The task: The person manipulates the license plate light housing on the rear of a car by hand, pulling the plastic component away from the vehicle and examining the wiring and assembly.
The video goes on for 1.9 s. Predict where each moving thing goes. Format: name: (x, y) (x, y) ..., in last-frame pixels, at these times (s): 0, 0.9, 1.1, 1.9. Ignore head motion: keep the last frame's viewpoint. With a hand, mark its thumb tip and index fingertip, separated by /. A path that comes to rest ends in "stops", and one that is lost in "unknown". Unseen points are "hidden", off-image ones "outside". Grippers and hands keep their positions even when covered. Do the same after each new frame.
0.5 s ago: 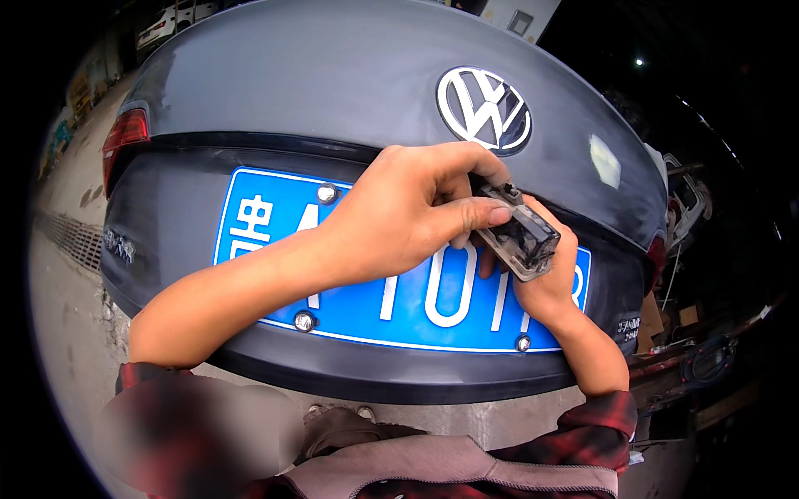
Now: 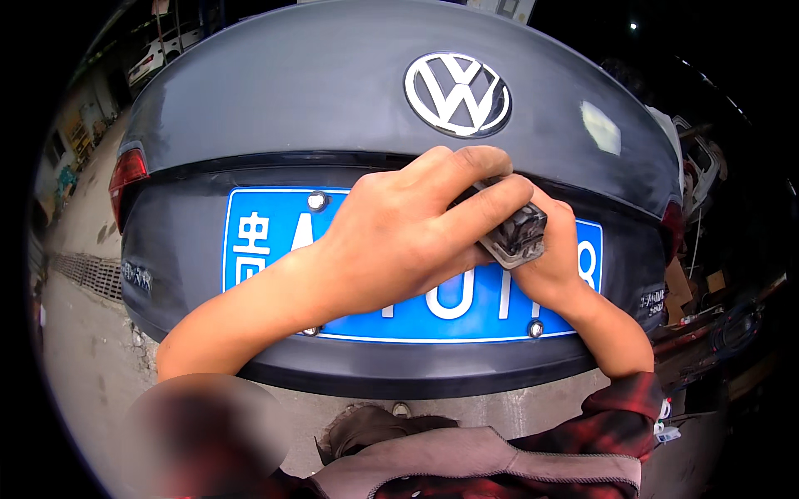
black plastic license plate light housing: (512, 230) (433, 230) (435, 229) (439, 222)
left hand: (473, 257)/(522, 191) (431, 260)/(454, 192) (438, 274)/(460, 191) (442, 268)/(459, 187)
right hand: (479, 228)/(479, 181) (464, 241)/(477, 186) (464, 238)/(477, 185) (468, 243)/(473, 207)

